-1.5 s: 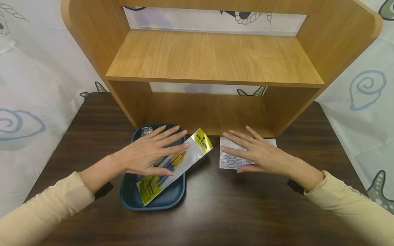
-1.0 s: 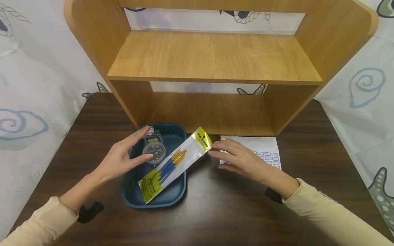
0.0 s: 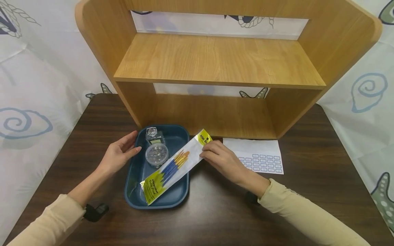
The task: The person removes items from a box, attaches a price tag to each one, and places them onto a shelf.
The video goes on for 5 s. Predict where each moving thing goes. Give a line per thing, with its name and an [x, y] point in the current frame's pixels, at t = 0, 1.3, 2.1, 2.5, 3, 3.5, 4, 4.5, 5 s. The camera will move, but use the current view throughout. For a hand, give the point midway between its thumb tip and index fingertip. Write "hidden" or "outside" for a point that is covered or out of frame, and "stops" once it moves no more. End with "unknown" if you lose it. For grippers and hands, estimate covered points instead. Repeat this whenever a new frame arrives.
clear and yellow pack of paintbrushes: [177, 166] [181, 168] [207, 174] [223, 179] [238, 189] stops
right hand: [198, 159] [200, 164] [230, 184] [246, 193] [260, 195] [259, 195] [261, 195] [276, 166] [277, 153]

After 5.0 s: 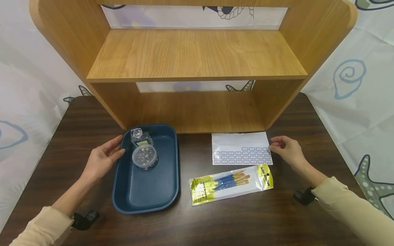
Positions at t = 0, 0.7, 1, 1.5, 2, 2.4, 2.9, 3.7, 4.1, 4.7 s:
white sheet of blue-bordered price labels: [241, 148] [241, 148] [241, 149] [242, 149] [242, 147] [242, 145] [239, 143] [238, 138] stops
left hand: [119, 143] [112, 139] [131, 136] [196, 143] [203, 142] [205, 140] [202, 136] [199, 137] [213, 136] [225, 138]
right hand: [266, 145] [260, 143] [261, 143] [263, 141] [264, 141] [264, 139] [261, 137] [259, 135] [258, 135] [256, 135]

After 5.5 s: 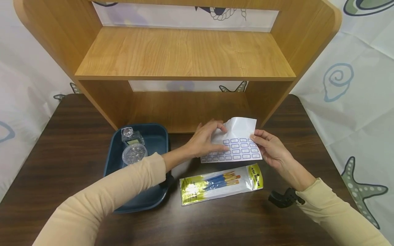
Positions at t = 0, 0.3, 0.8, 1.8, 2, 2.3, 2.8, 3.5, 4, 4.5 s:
white sheet of blue-bordered price labels: [227, 141] [228, 142] [226, 143] [223, 146] [222, 147] [221, 148] stops
left hand: [221, 141] [223, 141] [223, 142] [216, 143] [216, 144] [214, 144] [214, 142] [213, 143] [214, 144] [212, 142]
right hand: [246, 136] [246, 136] [246, 137] [243, 139] [243, 138] [242, 138] [240, 139] [241, 141] stops

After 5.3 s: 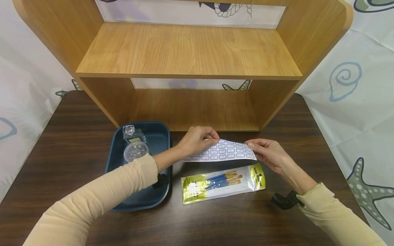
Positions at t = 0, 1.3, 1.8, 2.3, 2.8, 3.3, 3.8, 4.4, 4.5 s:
small blue-bordered price sticker: [222, 141] [221, 144] [221, 144] [222, 143] [216, 138] [211, 152] [220, 180] stops
left hand: [213, 141] [213, 144] [212, 143] [213, 142] [207, 136] [203, 154] [210, 181] stops
right hand: [242, 145] [240, 148] [241, 148] [242, 147] [245, 144] [247, 140] [248, 138] [252, 138] [253, 137]

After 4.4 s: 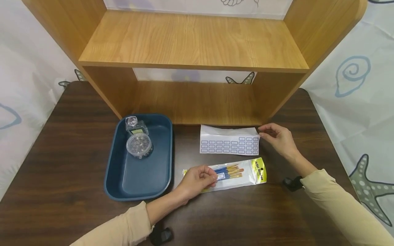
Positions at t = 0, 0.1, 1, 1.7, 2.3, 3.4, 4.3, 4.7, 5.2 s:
right hand: [255, 132] [256, 132] [219, 171] [214, 176] [214, 176] [216, 175] [281, 107] [289, 92] [284, 89]

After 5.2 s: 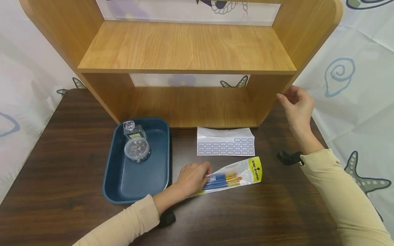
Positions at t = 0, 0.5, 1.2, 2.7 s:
clear and yellow pack of paintbrushes: [220, 178] [222, 179] [220, 159] [203, 50]
small blue-bordered price sticker: [212, 179] [214, 179] [209, 163] [188, 51]
left hand: [204, 176] [206, 177] [201, 159] [182, 44]

